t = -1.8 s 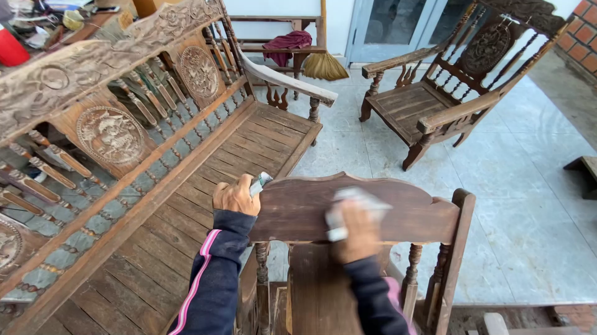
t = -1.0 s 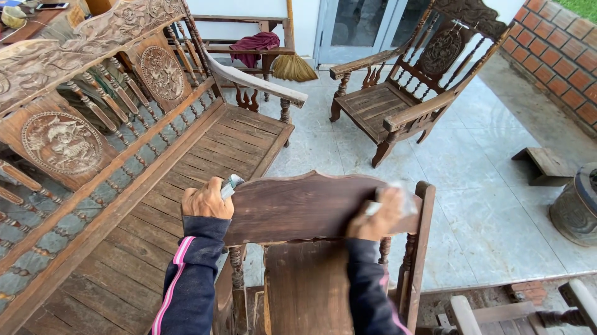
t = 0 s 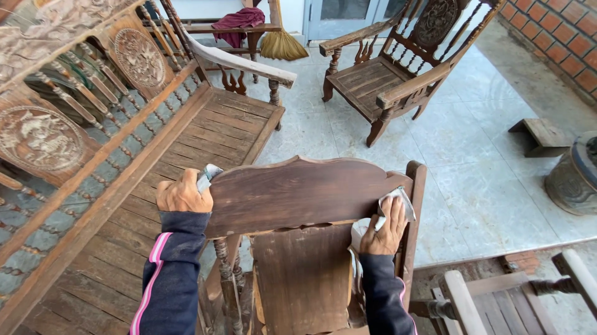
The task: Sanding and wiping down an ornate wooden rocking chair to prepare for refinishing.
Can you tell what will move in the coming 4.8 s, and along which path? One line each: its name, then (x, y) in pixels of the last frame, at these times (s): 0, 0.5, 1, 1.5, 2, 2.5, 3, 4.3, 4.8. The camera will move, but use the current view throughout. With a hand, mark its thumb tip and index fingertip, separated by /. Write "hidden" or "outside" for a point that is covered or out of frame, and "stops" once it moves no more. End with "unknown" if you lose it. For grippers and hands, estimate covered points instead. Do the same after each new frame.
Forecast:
gray sandpaper sheet with teal edge: (207, 177) (207, 178) (205, 179) (205, 177) (300, 270) (314, 302) (294, 285) (242, 178) (237, 181)
folded whitish sandpaper sheet: (395, 207) (384, 189) (398, 192) (376, 226) (368, 273) (353, 294) (351, 271) (393, 212) (391, 191)
left hand: (201, 177)/(198, 178) (201, 179)/(197, 180) (195, 179)/(196, 181) (199, 180)/(194, 180) (284, 262)/(297, 242) (301, 292)/(310, 284) (276, 280)/(282, 270) (238, 178)/(233, 161) (233, 178)/(230, 162)
right hand: (363, 219)/(377, 197) (366, 198)/(374, 176) (378, 197)/(395, 178) (366, 237)/(372, 217) (392, 260)/(382, 259) (351, 295)/(347, 291) (361, 278)/(350, 269) (388, 218)/(393, 204) (386, 200)/(391, 183)

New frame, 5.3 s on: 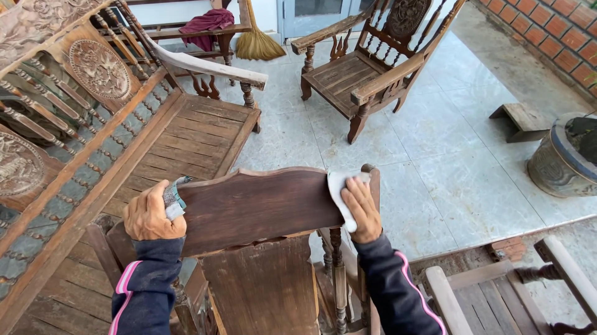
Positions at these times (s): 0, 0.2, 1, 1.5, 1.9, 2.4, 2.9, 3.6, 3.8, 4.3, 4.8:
gray sandpaper sheet with teal edge: (174, 198) (175, 198) (172, 199) (213, 203) (344, 188) (345, 223) (345, 217) (348, 228) (276, 225) (156, 224) (153, 220)
folded whitish sandpaper sheet: (346, 195) (346, 220) (364, 237) (376, 264) (376, 263) (378, 262) (375, 261) (379, 263) (378, 263) (327, 214) (346, 222)
left hand: (169, 199)/(163, 182) (169, 198)/(163, 181) (166, 200)/(159, 180) (218, 221)/(228, 196) (348, 209)/(362, 183) (355, 234)/(359, 210) (357, 228)/(363, 206) (355, 240)/(360, 219) (281, 241)/(292, 219) (156, 230)/(140, 201) (157, 225)/(134, 199)
right hand: (347, 205)/(347, 190) (345, 220)/(346, 209) (349, 250)/(362, 225) (366, 275)/(373, 256) (363, 276)/(376, 257) (369, 274)/(377, 254) (365, 272)/(375, 255) (357, 272)/(378, 256) (353, 274)/(377, 256) (319, 229)/(323, 206) (325, 233)/(331, 216)

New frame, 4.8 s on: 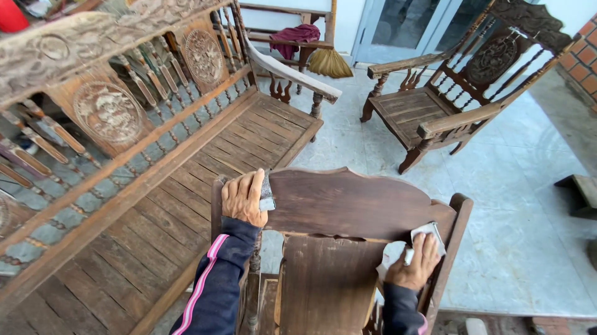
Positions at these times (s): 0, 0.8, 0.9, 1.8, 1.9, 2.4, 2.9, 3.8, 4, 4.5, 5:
folded whitish sandpaper sheet: (424, 242) (290, 245) (296, 247) (392, 209) (308, 199) (358, 195) (406, 209) (386, 205) (395, 208) (429, 220) (418, 241)
right hand: (398, 248)/(412, 232) (299, 254)/(295, 234) (307, 252)/(300, 233) (375, 224)/(395, 199) (307, 221)/(307, 191) (349, 213)/(363, 184) (389, 223)/(414, 200) (372, 217)/(385, 197) (376, 227)/(399, 201) (402, 226)/(423, 208) (396, 249)/(415, 233)

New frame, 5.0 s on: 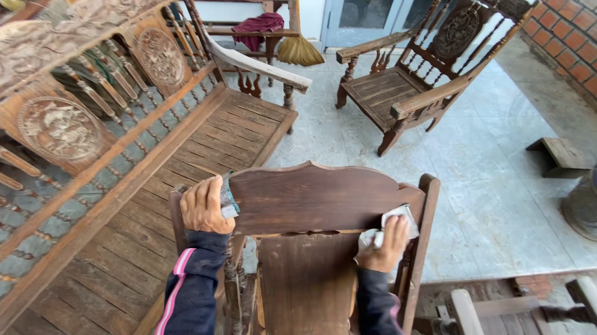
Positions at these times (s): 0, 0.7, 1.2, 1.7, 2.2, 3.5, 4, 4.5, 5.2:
gray sandpaper sheet with teal edge: (228, 197) (230, 197) (230, 198) (231, 196) (229, 195) (182, 245) stops
folded whitish sandpaper sheet: (396, 225) (298, 225) (296, 227) (329, 223) (302, 230) (210, 215) (248, 202) (404, 201) (337, 198)
left hand: (222, 199)/(217, 175) (223, 199)/(218, 177) (224, 199)/(219, 178) (224, 199)/(219, 176) (223, 198)/(218, 175) (175, 251)/(179, 248) stops
right hand: (375, 235)/(392, 217) (301, 239)/(294, 216) (298, 244)/(292, 218) (323, 245)/(328, 214) (302, 246)/(300, 219) (231, 222)/(193, 214) (259, 217)/(240, 195) (384, 200)/(403, 190) (327, 219)/(338, 192)

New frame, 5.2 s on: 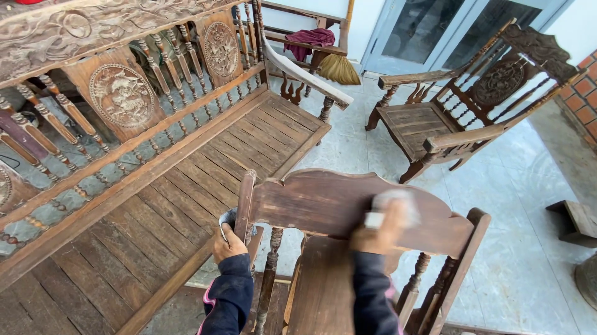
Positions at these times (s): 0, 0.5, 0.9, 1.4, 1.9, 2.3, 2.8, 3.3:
folded whitish sandpaper sheet: (392, 208) (310, 229) (349, 242) (290, 231) (268, 220) (426, 238) (408, 197) (386, 224)
left hand: (225, 224)/(223, 224) (227, 224)/(225, 224) (225, 224)/(224, 223) (224, 224)/(219, 224) (225, 224)/(222, 225) (229, 221)/(223, 223) (226, 223)/(227, 222) (224, 223)/(207, 213)
right hand: (376, 226)/(396, 202) (312, 247)/(299, 227) (355, 249)/(336, 240) (302, 245)/(276, 234) (282, 235)/(260, 216) (406, 245)/(422, 229) (400, 206)/(408, 185) (384, 238)/(382, 216)

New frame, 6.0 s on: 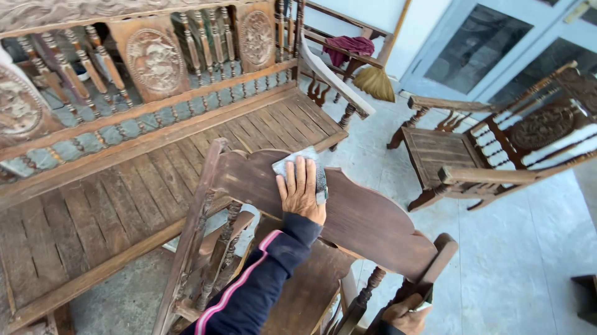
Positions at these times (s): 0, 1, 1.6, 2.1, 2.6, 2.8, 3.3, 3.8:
gray sandpaper sheet with teal edge: (301, 174) (376, 217) (372, 245) (349, 237) (338, 214) (382, 255) (415, 248) (349, 174)
folded whitish sandpaper sheet: (422, 302) (421, 294) (420, 293) (423, 297) (425, 300) (426, 302) (421, 293) (422, 259)
left hand: (328, 195)/(321, 167) (362, 230)/(391, 216) (357, 258)/(378, 238) (333, 246)/(338, 220) (342, 236)/(343, 208) (370, 267)/(387, 245) (384, 244)/(400, 224) (349, 200)/(368, 174)

